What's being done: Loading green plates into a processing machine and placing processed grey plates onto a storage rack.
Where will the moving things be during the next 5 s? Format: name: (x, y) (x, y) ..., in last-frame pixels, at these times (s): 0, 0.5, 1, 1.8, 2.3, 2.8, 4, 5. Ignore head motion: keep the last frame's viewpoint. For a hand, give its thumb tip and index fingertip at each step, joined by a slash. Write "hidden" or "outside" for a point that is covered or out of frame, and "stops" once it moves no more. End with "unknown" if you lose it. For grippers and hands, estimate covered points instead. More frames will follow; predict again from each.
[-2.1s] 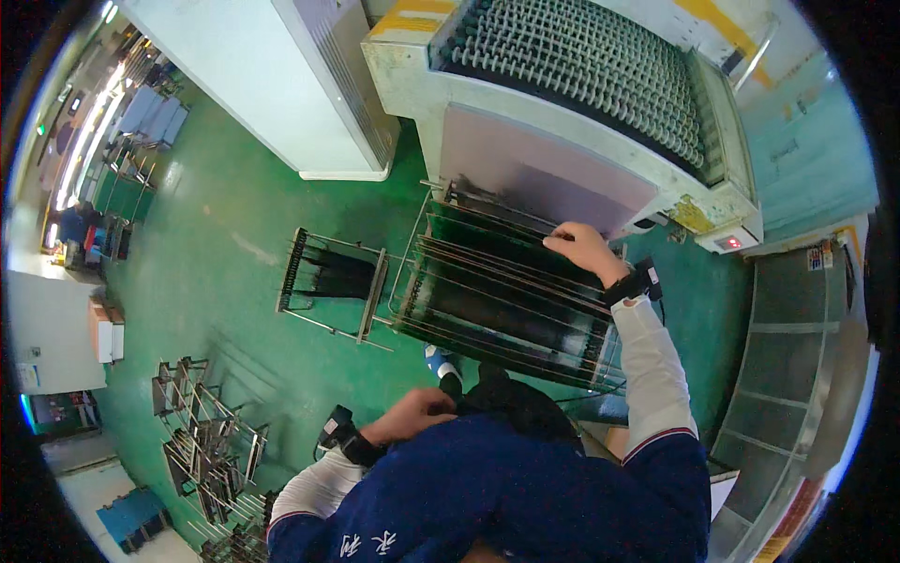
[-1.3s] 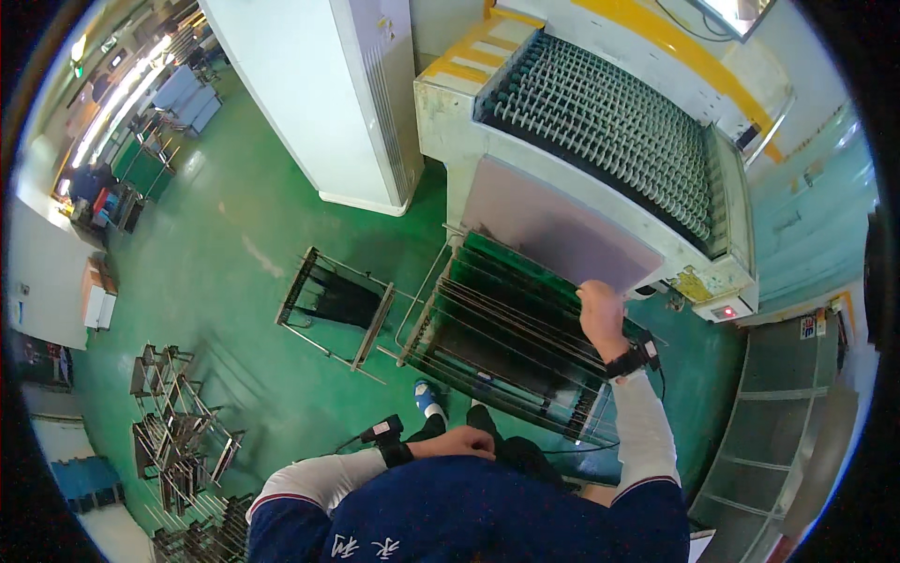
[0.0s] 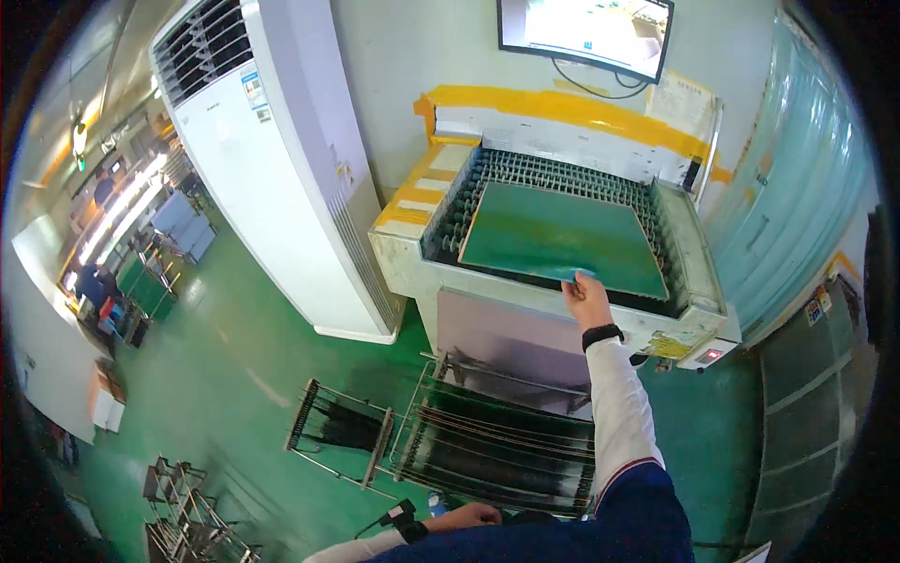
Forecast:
green circuit board panel: (565, 235) (581, 245) (547, 288) (500, 386) (505, 410) stops
left hand: (497, 528)/(497, 525) (483, 508)/(485, 506) (458, 478)/(461, 473) (441, 436)/(442, 430) (441, 449)/(441, 443) (463, 512)/(463, 505) (434, 545)/(434, 544) outside
right hand: (579, 275)/(578, 275) (631, 292)/(631, 286) (645, 308)/(650, 304) (542, 395)/(549, 389) (529, 404)/(542, 400) (540, 335)/(545, 320) (545, 331)/(549, 329) (542, 346)/(537, 325)

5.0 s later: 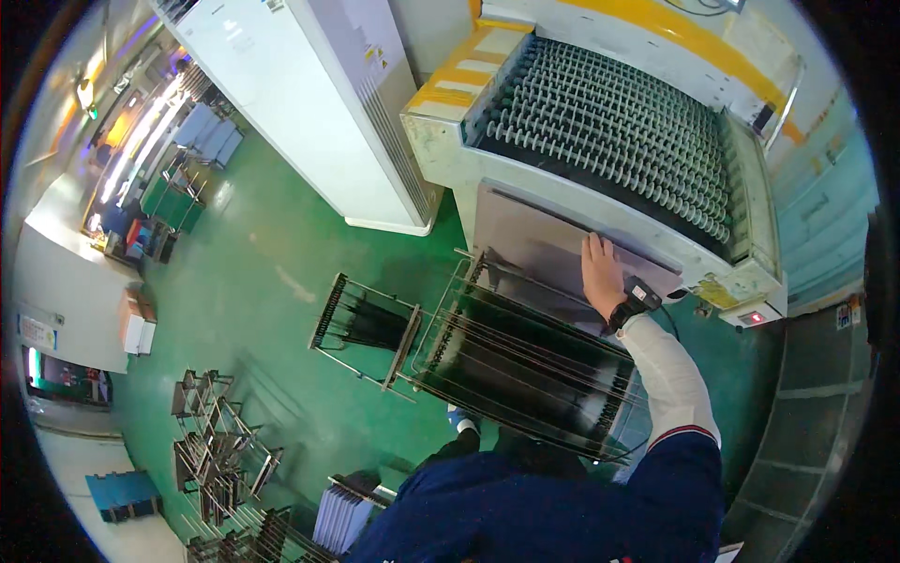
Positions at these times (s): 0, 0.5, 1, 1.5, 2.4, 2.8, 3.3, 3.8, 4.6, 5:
pinkish-grey plate: (555, 253) (556, 251) (554, 257) (560, 247) (622, 135) (644, 96) stops
left hand: (398, 505)/(405, 498) (402, 491)/(408, 484) (401, 485)/(408, 478) (399, 469)/(404, 460) (414, 450)/(419, 439) (411, 451)/(414, 441) (420, 427)/(426, 416) (436, 424)/(443, 412) (390, 484)/(403, 475) (402, 441)/(409, 434)
right hand: (588, 260)/(586, 235) (588, 258)/(589, 233) (588, 264)/(586, 241) (588, 239)/(596, 240) (660, 183)/(657, 182) (570, 237)/(561, 246) (474, 462)/(482, 456) (511, 484)/(517, 484) (615, 422)/(610, 421) (595, 265)/(601, 250)

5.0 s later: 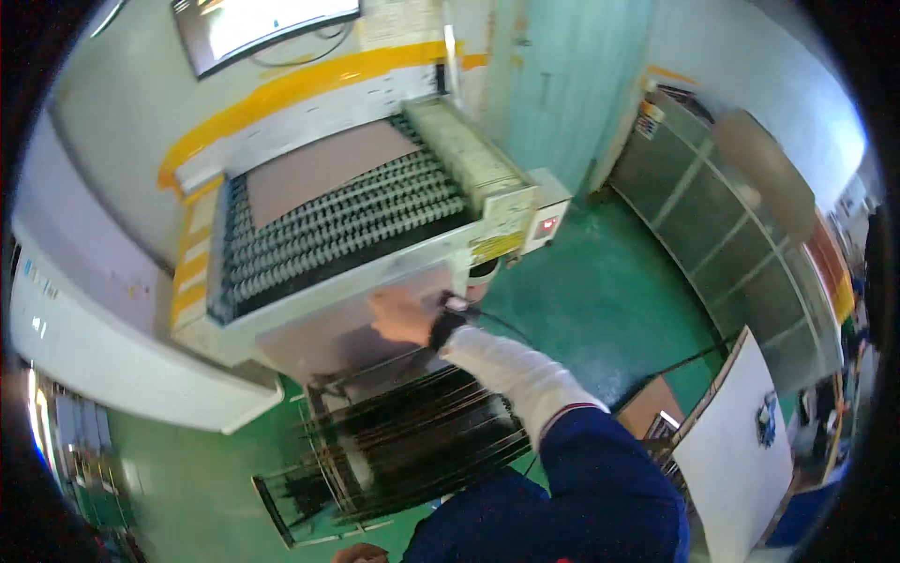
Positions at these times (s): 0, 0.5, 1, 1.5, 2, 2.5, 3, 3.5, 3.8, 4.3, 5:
pinkish-grey plate: (359, 332) (363, 325) (355, 340) (353, 337) (294, 260) (324, 230) (339, 237) (316, 205) stops
pinkish-grey plate: hidden hidden hidden hidden hidden (361, 337) (361, 337) (361, 337) (361, 337) (353, 340) (335, 337)
left hand: (379, 559)/(381, 551) (324, 462)/(313, 451) (348, 445)/(319, 429) (335, 437)/(311, 423) (332, 429)/(307, 420) (341, 437)/(317, 424) (345, 438)/(319, 426) (345, 436)/(319, 424) (344, 436)/(318, 424) (345, 434)/(318, 422) (349, 424)/(321, 415)
right hand: (380, 326)/(375, 311) (367, 333)/(355, 316) (380, 336)/(372, 323) (359, 338)/(359, 334) (367, 232)/(375, 228) (374, 281)/(366, 279) (360, 265)/(357, 271) (355, 291)/(358, 295) (367, 319)/(363, 307) (369, 321)/(364, 317) (372, 310)/(371, 305)

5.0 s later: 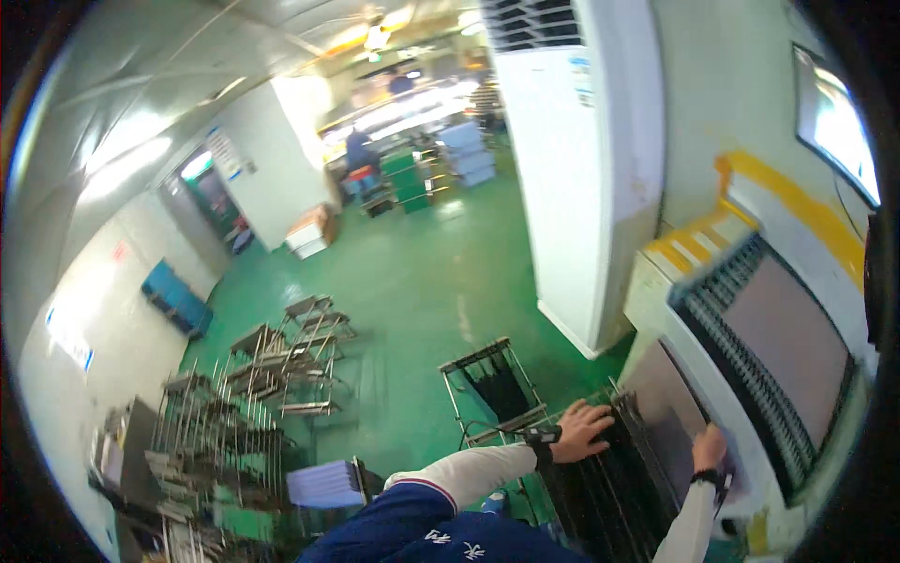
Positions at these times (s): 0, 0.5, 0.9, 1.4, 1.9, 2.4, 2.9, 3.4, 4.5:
pinkish-grey plate: (669, 405) (679, 416) (758, 374) (765, 371) (728, 408) (746, 395) (761, 390) (769, 381) (749, 328)
right hand: (702, 435)/(706, 433) (721, 439)/(728, 436) (792, 437)/(800, 432) (765, 472)/(778, 459) (712, 480)/(726, 468) (715, 455)/(710, 452) (729, 436)/(721, 437) (734, 431)/(725, 432) (707, 426)/(716, 421)

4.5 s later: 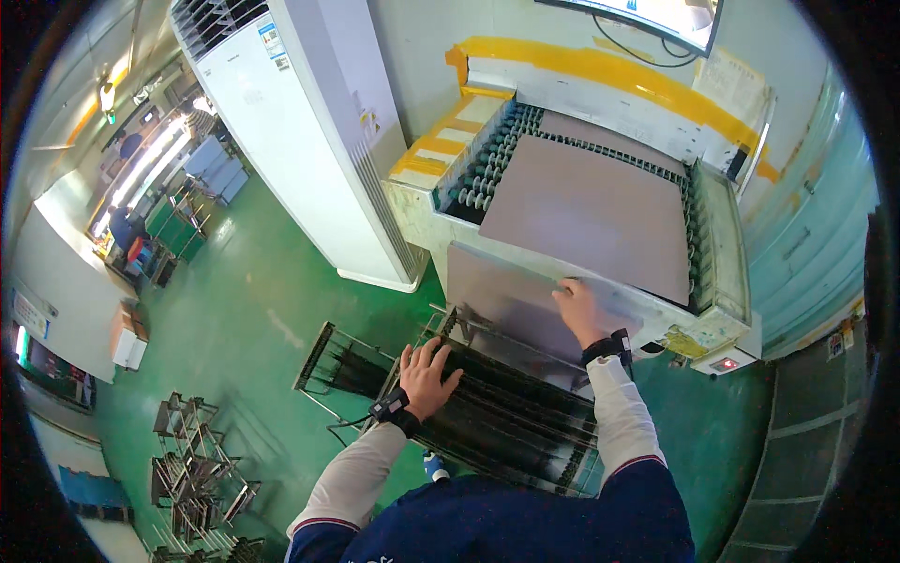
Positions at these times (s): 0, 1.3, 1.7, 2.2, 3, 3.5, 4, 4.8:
pinkish-grey plate: (523, 303) (508, 306) (484, 299) (471, 297) (469, 303) (476, 301) (486, 313) (662, 172)
left hand: (458, 371)/(447, 347) (465, 371)/(453, 344) (469, 367)/(453, 343) (475, 369)/(460, 345) (475, 367)/(460, 343) (474, 365)/(460, 341) (477, 363)/(463, 339) (466, 373)/(453, 346)
right hand: (554, 294)/(560, 284) (554, 300)/(556, 294) (564, 297)/(566, 282) (558, 296)/(563, 281) (555, 297)/(565, 283) (556, 292)/(565, 278) (564, 294)/(572, 279) (736, 285)/(737, 283)

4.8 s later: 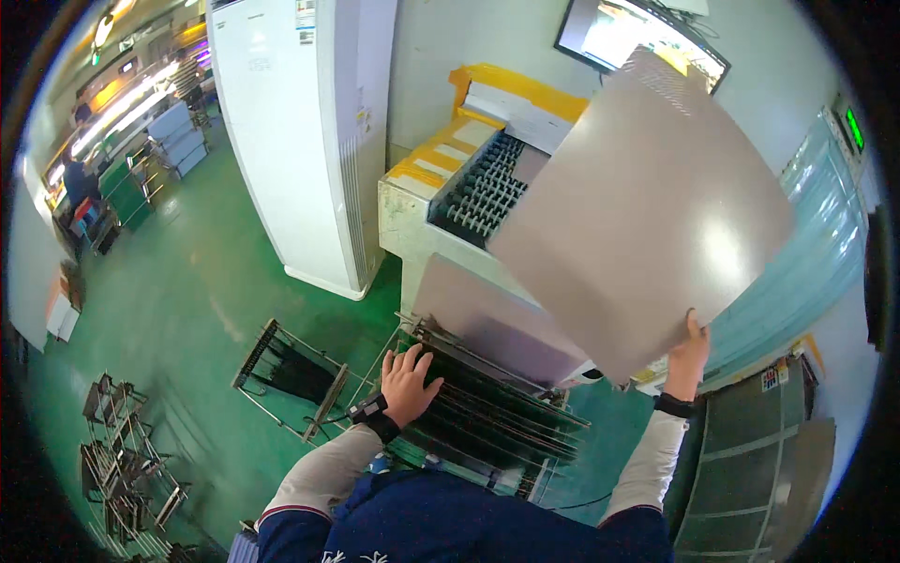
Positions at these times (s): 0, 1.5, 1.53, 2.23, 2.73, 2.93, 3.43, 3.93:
pinkish-grey plate: (647, 218) (615, 247) (617, 248) (625, 225) stops
pinkish-grey plate: (492, 321) (492, 321) (492, 321) (492, 321) (485, 328) (485, 326) (476, 324) (473, 318)
right hand: (689, 314)/(689, 313) (543, 283)/(527, 295) (543, 283)/(526, 296) (515, 322)/(517, 312) (511, 323)/(513, 316) (507, 327)/(510, 321) stops

